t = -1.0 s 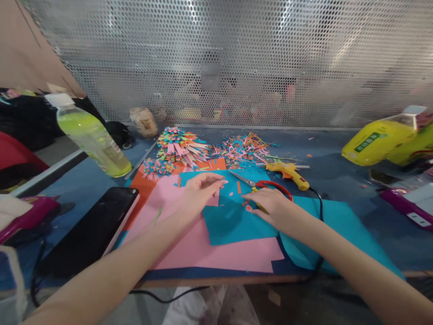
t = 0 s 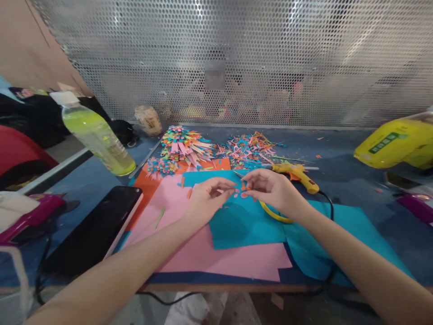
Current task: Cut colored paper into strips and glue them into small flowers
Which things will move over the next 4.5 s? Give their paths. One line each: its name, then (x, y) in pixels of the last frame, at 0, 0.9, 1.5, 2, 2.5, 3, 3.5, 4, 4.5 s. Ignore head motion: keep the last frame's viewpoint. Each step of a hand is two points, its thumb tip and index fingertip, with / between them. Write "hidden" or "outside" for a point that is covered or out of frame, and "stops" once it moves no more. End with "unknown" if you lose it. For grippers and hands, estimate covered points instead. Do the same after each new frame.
small orange and pink paper flower: (244, 195) (245, 196) (246, 196) (245, 196) (246, 195) (248, 195) (254, 198) (250, 204) (250, 205)
left hand: (236, 192)/(237, 188) (239, 193)/(238, 190) (236, 191)/(240, 185) (239, 194)/(238, 184) (239, 194)/(239, 183) (235, 189)/(236, 179) (235, 202)/(242, 176) (233, 197)/(232, 168) (231, 203)/(242, 184)
right hand: (246, 194)/(244, 181) (247, 195)/(245, 182) (248, 194)/(246, 182) (247, 195)/(246, 184) (248, 195)/(246, 183) (250, 194)/(248, 182) (256, 198)/(252, 190) (257, 204)/(247, 196) (257, 205)/(248, 198)

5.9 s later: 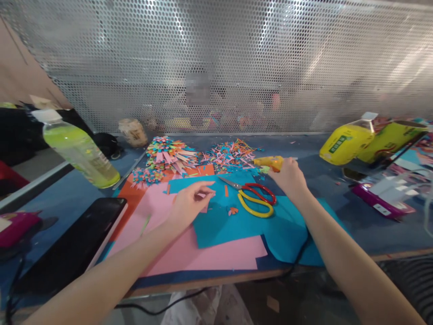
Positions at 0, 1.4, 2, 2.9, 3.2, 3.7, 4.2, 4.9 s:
yellow hot glue gun: (276, 163) (242, 167) (243, 167) (271, 170) (275, 172) stops
small orange and pink paper flower: (233, 211) (233, 211) (233, 211) (233, 211) (233, 211) (232, 212) (232, 197) (230, 199)
tiny pink paper petal: (214, 192) (212, 187) (212, 187) (212, 188) (212, 188) (214, 189) (214, 189) (222, 199)
left hand: (214, 194)/(214, 185) (209, 188)/(209, 182) (210, 187)/(210, 183) (211, 188)/(210, 183) (212, 187)/(211, 184) (212, 189)/(212, 186) (213, 190)/(212, 187) (220, 198)/(220, 192)
right hand: (271, 168)/(281, 164) (248, 180)/(249, 172) (249, 180)/(249, 173) (266, 172)/(277, 168) (245, 198)/(242, 188) (235, 216)/(232, 208) (234, 197)/(233, 199) (234, 195)/(232, 196)

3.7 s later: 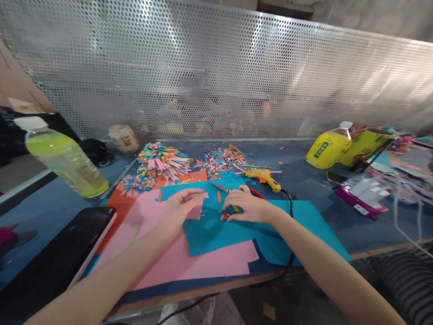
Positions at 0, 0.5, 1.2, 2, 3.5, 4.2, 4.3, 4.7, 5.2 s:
small orange and pink paper flower: (225, 217) (224, 202) (222, 204) (224, 199) (221, 207) stops
tiny pink paper petal: (206, 195) (206, 195) (214, 204) (212, 201) (217, 201) hidden hidden hidden hidden
left hand: (204, 195)/(204, 192) (205, 196)/(204, 192) (211, 204)/(212, 197) (211, 199)/(209, 196) (214, 202)/(213, 190) stops
right hand: (227, 221)/(224, 213) (226, 202)/(225, 204) (225, 201)/(224, 201) (225, 197)/(228, 198) (224, 205)/(226, 206) stops

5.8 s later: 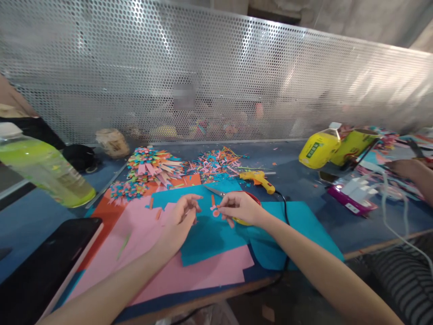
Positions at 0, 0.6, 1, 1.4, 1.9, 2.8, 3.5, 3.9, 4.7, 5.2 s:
small orange and pink paper flower: (216, 211) (217, 211) (216, 212) (215, 216) stops
left hand: (197, 208)/(202, 199) (203, 213)/(204, 199) (205, 213)/(205, 197) (208, 215)/(208, 199) (209, 215)/(210, 202) (210, 215)/(210, 200) (208, 216)/(210, 204) (205, 210)/(209, 202) (204, 216)/(207, 200) (204, 222)/(214, 209)
right hand: (219, 211)/(223, 211) (219, 210)/(224, 210) (218, 211)/(222, 212) (218, 214)/(222, 214) (217, 215)/(224, 215) (217, 216)/(223, 215) (216, 218)/(222, 218) (217, 217)/(223, 217) (221, 217)/(215, 217) (220, 218)/(215, 216)

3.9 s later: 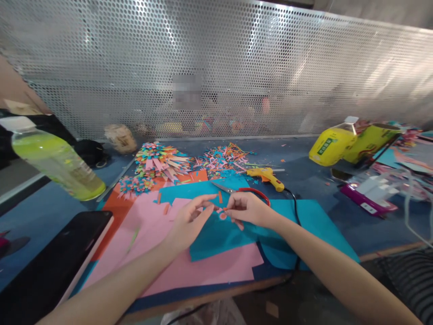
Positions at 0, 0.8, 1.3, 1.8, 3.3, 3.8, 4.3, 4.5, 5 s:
small orange and pink paper flower: (223, 215) (224, 217) (223, 215) (223, 217) (220, 215) (220, 215) (232, 191) (245, 175) (223, 215)
left hand: (213, 206)/(217, 198) (213, 212)/(216, 196) (212, 218)/(222, 205) (213, 219)/(223, 203) (217, 210)/(217, 196) (214, 210)/(217, 199) (198, 198)/(200, 191) (200, 200)/(201, 189) (198, 206)/(201, 182)
right hand: (225, 214)/(231, 213) (230, 214)/(223, 213) (228, 214)/(223, 213) (229, 214)/(224, 215) (225, 217)/(229, 216) (225, 217)/(230, 216) (234, 195)/(238, 195) (247, 178)/(252, 180) (231, 213)/(222, 211)

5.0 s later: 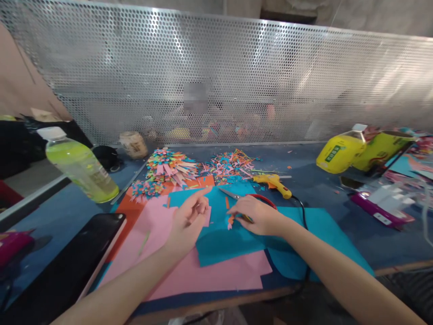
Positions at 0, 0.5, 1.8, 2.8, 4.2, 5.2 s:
left hand: (207, 211)/(211, 188) (212, 226)/(228, 198) (225, 228)/(232, 197) (210, 207)/(213, 191) (211, 207)/(216, 197) (213, 210)/(222, 204)
right hand: (239, 219)/(229, 217) (234, 215)/(227, 213) (238, 201)/(235, 199) (233, 196)/(230, 200) (237, 151)/(231, 148) (261, 163)/(252, 163)

